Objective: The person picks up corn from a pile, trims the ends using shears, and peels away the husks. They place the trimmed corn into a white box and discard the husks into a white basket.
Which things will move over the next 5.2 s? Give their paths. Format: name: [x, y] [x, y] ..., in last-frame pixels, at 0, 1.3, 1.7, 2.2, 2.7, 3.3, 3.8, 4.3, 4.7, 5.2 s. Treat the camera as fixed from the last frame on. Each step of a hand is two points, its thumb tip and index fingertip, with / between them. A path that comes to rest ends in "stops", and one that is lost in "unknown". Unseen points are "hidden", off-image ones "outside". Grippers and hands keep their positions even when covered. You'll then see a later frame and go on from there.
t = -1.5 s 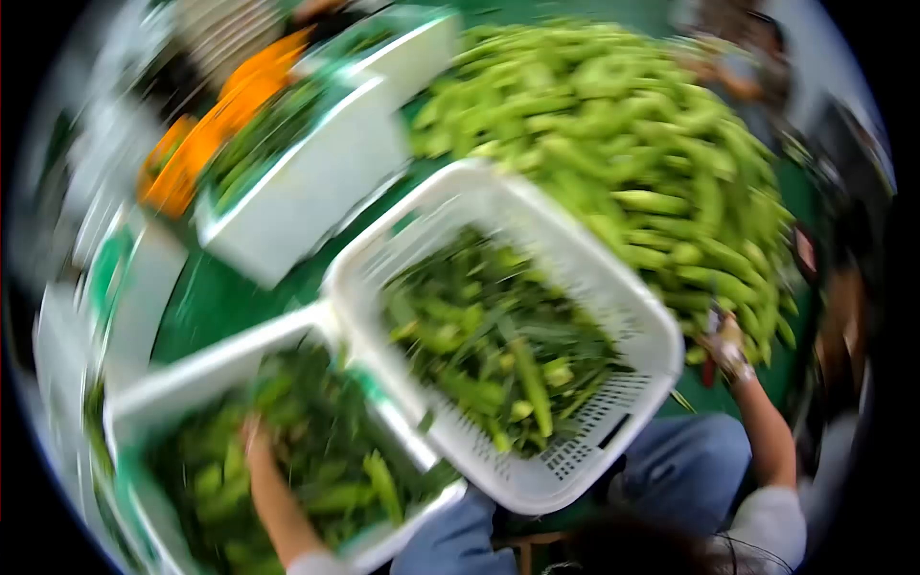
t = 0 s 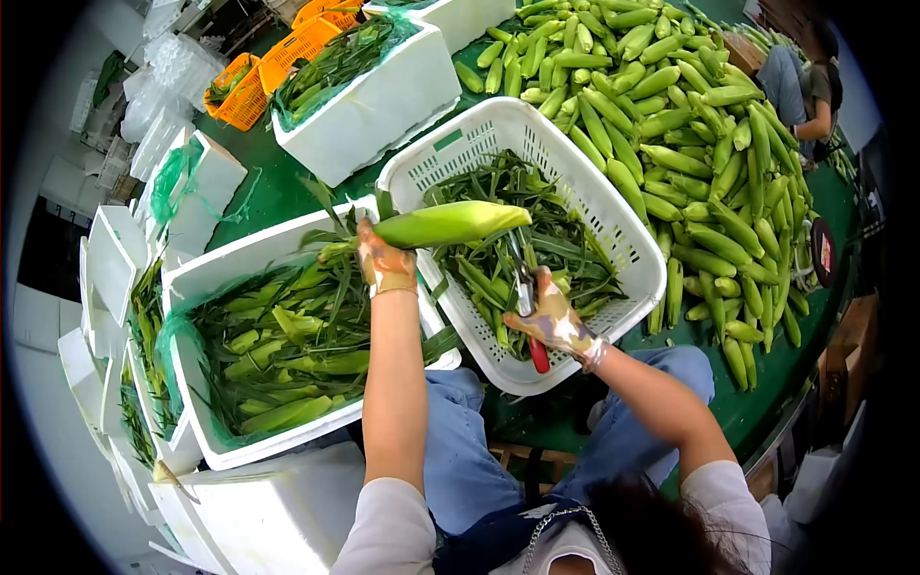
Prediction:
red-handled shears: [526, 293] [539, 303] [551, 299] [567, 276] [574, 234] [575, 253] [565, 243] [580, 226] [602, 275] [578, 264]
ear of corn in green husk: [443, 224] [474, 260] [485, 220] [508, 264] [511, 297] [522, 281] [538, 275] [520, 255] [407, 244] [433, 246]
left hand: [363, 219]/[380, 208] [443, 189]/[449, 201] [488, 265]/[470, 225] [499, 290]/[495, 248] [500, 257]/[512, 262] [526, 246]/[512, 238] [547, 267]/[540, 250] [497, 234]/[503, 228] [324, 217]/[346, 218] [348, 206]/[378, 203]
right hand: [506, 317]/[532, 274] [512, 327]/[527, 286] [538, 319]/[555, 280] [551, 298]/[563, 301] [549, 247]/[549, 246] [565, 261]/[579, 243] [554, 252]/[569, 230] [559, 251]/[559, 236] [604, 281]/[612, 269] [567, 262]/[573, 255]

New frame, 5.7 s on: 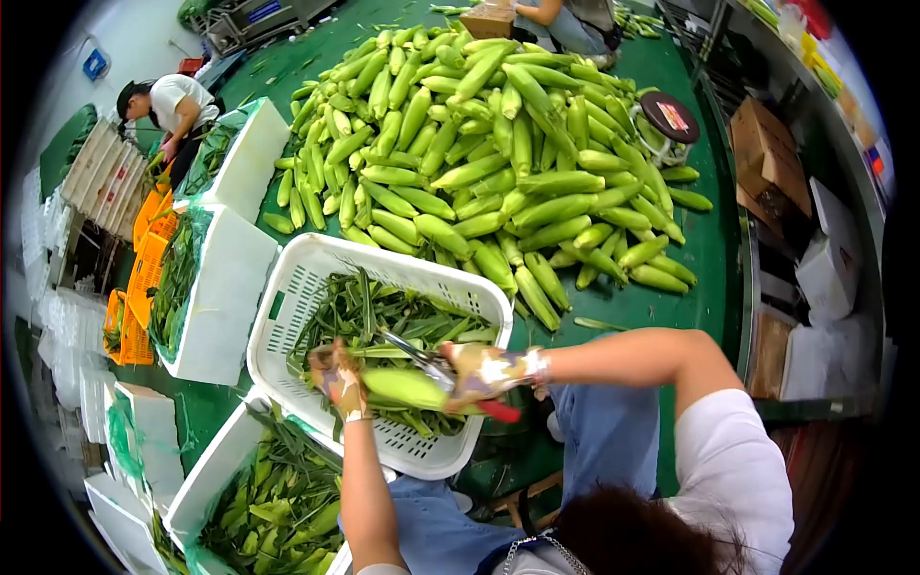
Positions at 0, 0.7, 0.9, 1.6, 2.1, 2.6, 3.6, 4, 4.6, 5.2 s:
red-handled shears: [443, 377] [606, 161] [589, 160] [623, 255] [597, 355] [384, 434] [399, 403] [429, 428] [413, 396] [416, 412]
ear of corn in green husk: hidden hidden hidden hidden [323, 511] [282, 449] [319, 414] [359, 425] [333, 415] [299, 398]
left hand: [339, 343]/[336, 345] [330, 379]/[314, 365] [287, 402]/[284, 404] [277, 533]/[275, 536] [302, 530]/[281, 518] [260, 484]/[228, 436] [230, 419]/[217, 409] [251, 412]/[248, 412] [262, 403]/[272, 393] [241, 428]/[246, 412]
right hand: [449, 406]/[449, 365] [597, 154]/[614, 162] [583, 157]/[605, 159] [605, 247]/[608, 235] [587, 370]/[606, 348] [392, 465]/[378, 404] [377, 410]/[382, 417] [404, 430]/[404, 434] [398, 411]/[397, 416] [407, 435]/[410, 393]

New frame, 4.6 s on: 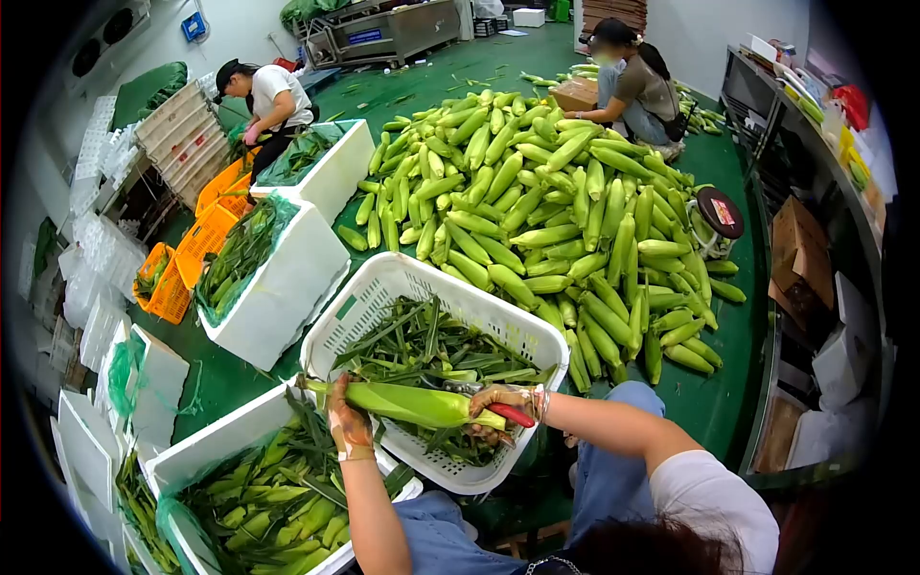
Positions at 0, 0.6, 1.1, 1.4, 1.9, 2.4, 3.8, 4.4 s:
red-handled shears: [486, 401] [475, 422] [451, 429] [443, 408] [458, 419] [487, 408] [447, 420] [467, 441]
ear of corn in green husk: [407, 404] [363, 389] [354, 393] [379, 387] [387, 389] [356, 403] [407, 413] [399, 419]
left hand: [337, 378]/[346, 373] [294, 399]/[301, 388] [290, 407]/[300, 393] [314, 402]/[327, 385] [318, 400]/[332, 381] [292, 404]/[303, 400] [370, 366]/[371, 363] [414, 412]/[397, 401]
right hand: [470, 412]/[466, 417] [463, 440]/[472, 405] [432, 442]/[449, 413] [424, 421]/[442, 387] [437, 427]/[451, 390] [479, 419]/[491, 401] [427, 449]/[430, 412] [450, 455]/[456, 434]

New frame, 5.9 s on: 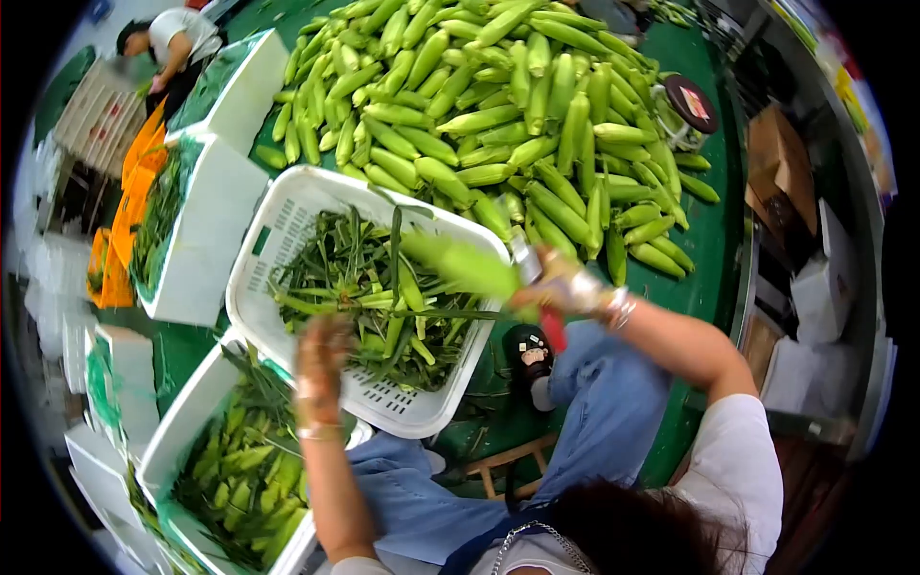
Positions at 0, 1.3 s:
red-handled shears: [532, 276] [420, 315]
left hand: [314, 326]/[326, 313] [275, 425]/[250, 426]
right hand: [512, 300]/[526, 274] [405, 333]/[412, 308]

